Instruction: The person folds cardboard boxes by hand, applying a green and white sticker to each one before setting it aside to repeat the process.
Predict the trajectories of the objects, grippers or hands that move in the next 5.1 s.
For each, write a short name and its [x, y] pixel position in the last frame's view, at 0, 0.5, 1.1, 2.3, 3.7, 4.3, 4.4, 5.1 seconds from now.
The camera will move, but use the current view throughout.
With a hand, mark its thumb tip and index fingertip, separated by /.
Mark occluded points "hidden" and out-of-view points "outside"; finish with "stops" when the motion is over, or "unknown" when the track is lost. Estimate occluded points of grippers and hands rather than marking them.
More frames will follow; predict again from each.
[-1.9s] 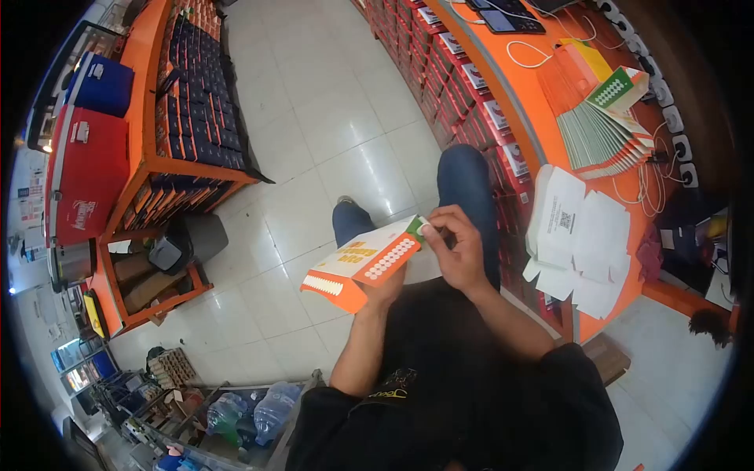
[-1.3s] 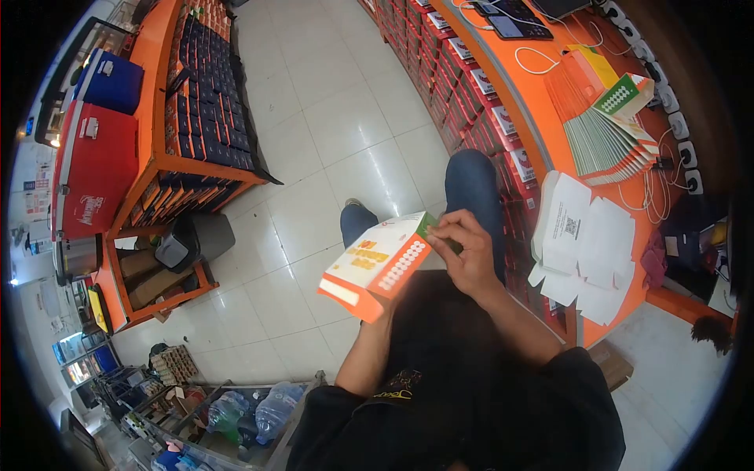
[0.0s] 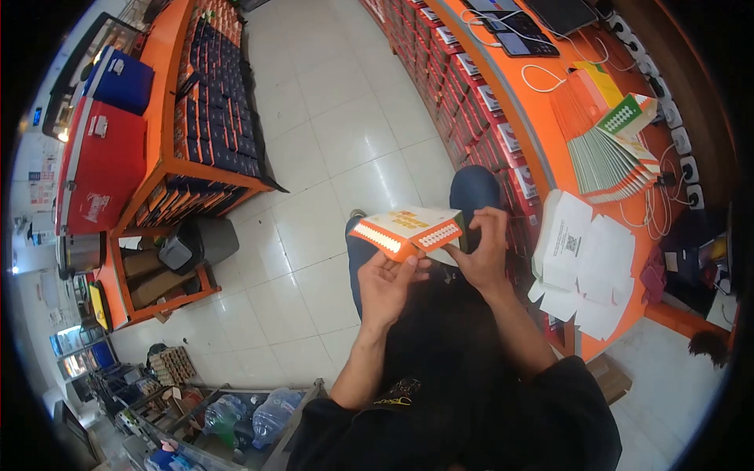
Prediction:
orange, green and white cardboard food box: [410, 232] [393, 258] [396, 254] [402, 260] [389, 255] [417, 222] [424, 247] [411, 262]
left hand: [409, 254]/[410, 239] [402, 246]/[401, 247] [392, 253]/[401, 242] [416, 256]/[412, 242] [429, 265]/[428, 244] [457, 283]/[450, 281] [469, 304]/[468, 295] [455, 285]/[462, 285]
right hand: [458, 232]/[473, 228] [421, 252]/[415, 238] [419, 260]/[421, 249] [438, 247]/[436, 239] [434, 257]/[442, 254] [460, 274]/[462, 275] [460, 280]/[461, 285] [472, 280]/[473, 281]

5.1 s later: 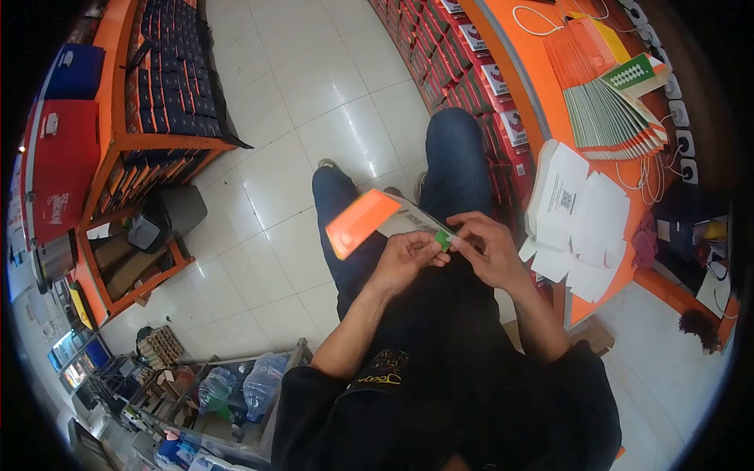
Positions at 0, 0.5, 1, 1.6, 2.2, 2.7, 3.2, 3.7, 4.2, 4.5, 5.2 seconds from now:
orange, green and white cardboard food box: [386, 219] [411, 196] [428, 202] [434, 220] [429, 202] [418, 193] [416, 200] [438, 224] [449, 227] [451, 228] [442, 231]
left hand: [438, 243]/[445, 242] [451, 239]/[455, 237] [472, 250]/[470, 248] [463, 247]/[465, 237] [464, 232]/[465, 225] [456, 216]/[453, 211] [436, 196]/[438, 186] [457, 209]/[458, 210] [474, 232]/[476, 232] [471, 232]/[471, 229] [458, 222]/[466, 222]
right hand: [458, 239]/[459, 239] [464, 239]/[469, 240] [478, 249]/[478, 253] [468, 256]/[474, 249] [470, 213]/[476, 191] [477, 195]/[473, 190] [480, 184]/[478, 177] [465, 192]/[467, 185] [476, 206]/[478, 205] [475, 212]/[478, 207] [471, 219]/[470, 216]

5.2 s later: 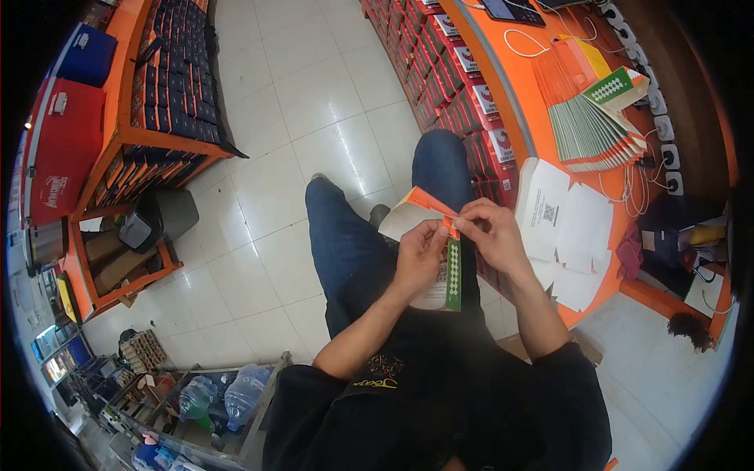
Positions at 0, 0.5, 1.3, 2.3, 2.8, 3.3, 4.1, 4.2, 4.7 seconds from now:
left hand: [446, 227]/[453, 229] [450, 233]/[453, 233] [449, 230]/[452, 231] [452, 231]/[454, 232] [462, 247]/[463, 244] [458, 243]/[457, 245] [457, 238]/[456, 236] stops
right hand: [458, 224]/[457, 222] [452, 225]/[453, 225] [458, 228]/[460, 229] [465, 226]/[465, 225] [468, 238]/[472, 234] [464, 235]/[467, 232] [461, 227]/[463, 227] [461, 226]/[463, 225] [463, 232]/[466, 229]

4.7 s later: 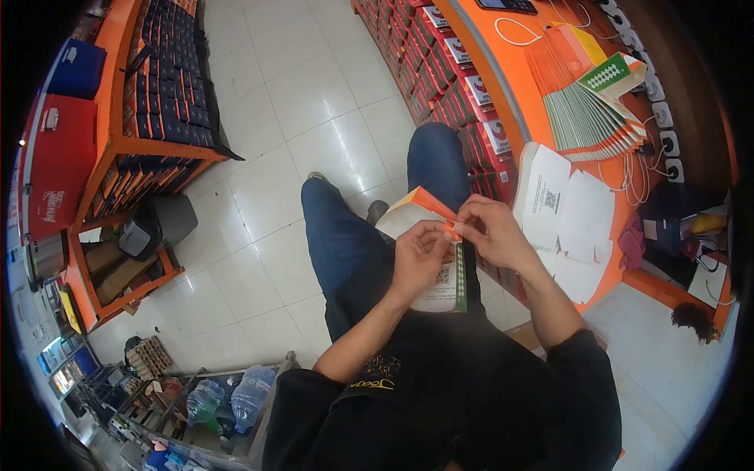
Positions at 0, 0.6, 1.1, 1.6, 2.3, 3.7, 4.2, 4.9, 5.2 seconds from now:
orange, green and white cardboard food box: [429, 235] [425, 230] [428, 251] [427, 250] [423, 245] [252, 226] [155, 319] [112, 386] [104, 394]
left hand: [452, 234]/[451, 229] [445, 233]/[445, 226] [434, 236]/[433, 228] [435, 230]/[433, 223] [440, 235]/[439, 224] [241, 198]/[246, 194] [149, 307]/[154, 301] [112, 384]/[112, 388] [103, 390]/[103, 390]
right hand: [459, 228]/[462, 225] [452, 224]/[455, 221] [452, 224]/[458, 223] [449, 226]/[454, 224] [449, 231]/[456, 226] [238, 186]/[240, 185] [139, 309]/[143, 299] [83, 334]/[83, 328] [82, 331]/[77, 327]

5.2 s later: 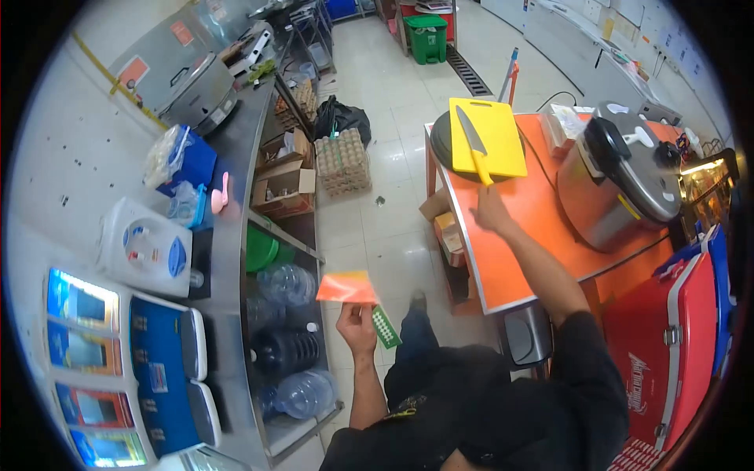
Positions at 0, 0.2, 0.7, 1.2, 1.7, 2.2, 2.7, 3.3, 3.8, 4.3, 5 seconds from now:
orange, green and white cardboard food box: [358, 299] [354, 219] [410, 132] [464, 127] [478, 132] [475, 140] [474, 138] [479, 138] [480, 142] [475, 151] [471, 154]
kitchen knife with yellow handle: [474, 144] [473, 138] [519, 146] [570, 190] [579, 198] [558, 190] [552, 193] [557, 199] [561, 200] [554, 205] [543, 215]
left hand: [369, 302]/[367, 299] [359, 222]/[356, 214] [418, 138]/[418, 127] [469, 140]/[476, 128] [481, 148]/[493, 137] [484, 146]/[489, 135] [482, 134]/[481, 130] [490, 138]/[489, 136] [488, 145]/[490, 143] [485, 157]/[487, 154] [480, 159]/[482, 156]
right hand: [469, 210]/[478, 192] [481, 175]/[488, 159] [592, 154]/[581, 139] [642, 214]/[638, 195] [647, 218]/[641, 192] [621, 224]/[619, 182] [609, 218]/[593, 177] [613, 209]/[598, 173] [614, 196]/[602, 151] [610, 191]/[598, 155] [593, 189]/[590, 165]

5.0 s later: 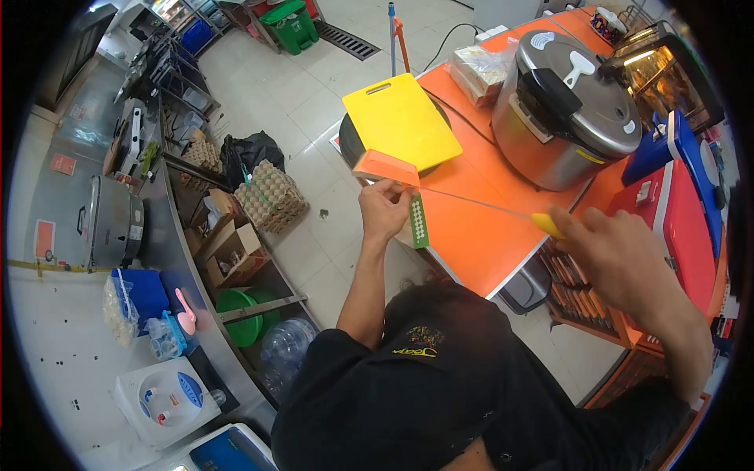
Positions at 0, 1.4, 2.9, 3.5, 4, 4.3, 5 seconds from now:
orange, green and white cardboard food box: [398, 188] [367, 258] outside outside outside outside outside
kitchen knife with yellow handle: [501, 208] [419, 158] [419, 158] hidden hidden hidden hidden
left hand: [410, 190]/[411, 184] [387, 253]/[383, 244] outside outside outside outside/[604, 470] outside
right hand: [570, 249]/[562, 215] [400, 278]/[393, 244] outside outside outside outside outside

